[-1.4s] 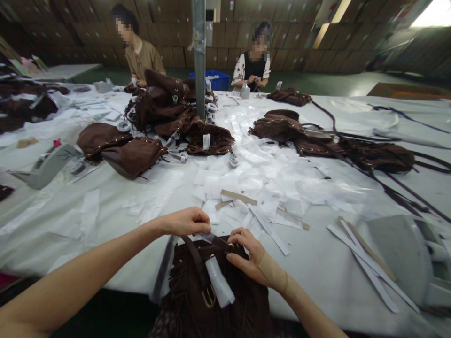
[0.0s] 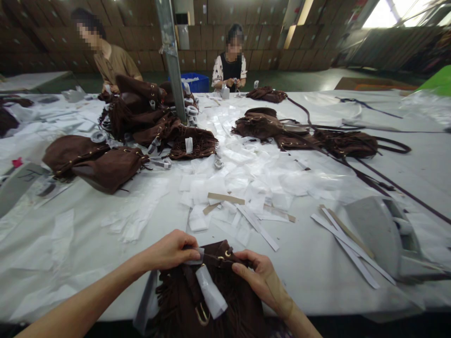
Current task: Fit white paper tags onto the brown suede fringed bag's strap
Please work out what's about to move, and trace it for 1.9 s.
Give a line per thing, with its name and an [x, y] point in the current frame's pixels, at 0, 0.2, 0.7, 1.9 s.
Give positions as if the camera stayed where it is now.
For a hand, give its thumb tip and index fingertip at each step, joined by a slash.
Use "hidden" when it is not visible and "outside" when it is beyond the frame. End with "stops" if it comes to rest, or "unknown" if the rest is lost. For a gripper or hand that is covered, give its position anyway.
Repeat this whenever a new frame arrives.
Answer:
brown suede fringed bag: [210, 295] [212, 296] [214, 303] [210, 319]
translucent white strap sleeve: [158, 272] [161, 276] [171, 286] [177, 297]
left hand: [199, 256]/[195, 261] [206, 257]/[198, 265] [219, 265]/[204, 275] [210, 270]/[201, 283]
right hand: [235, 263]/[231, 261] [237, 265]/[233, 261] [237, 270]/[234, 258] [224, 270]/[218, 276]

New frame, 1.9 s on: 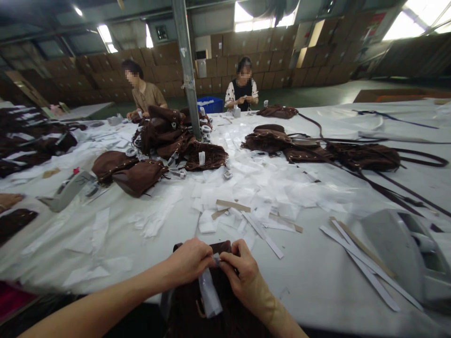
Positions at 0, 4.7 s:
brown suede fringed bag: [210, 299] outside
translucent white strap sleeve: [185, 277] [67, 298]
left hand: [213, 261]/[205, 270] [5, 337]/[37, 324]
right hand: [224, 260]/[219, 264] [84, 312]/[129, 280]

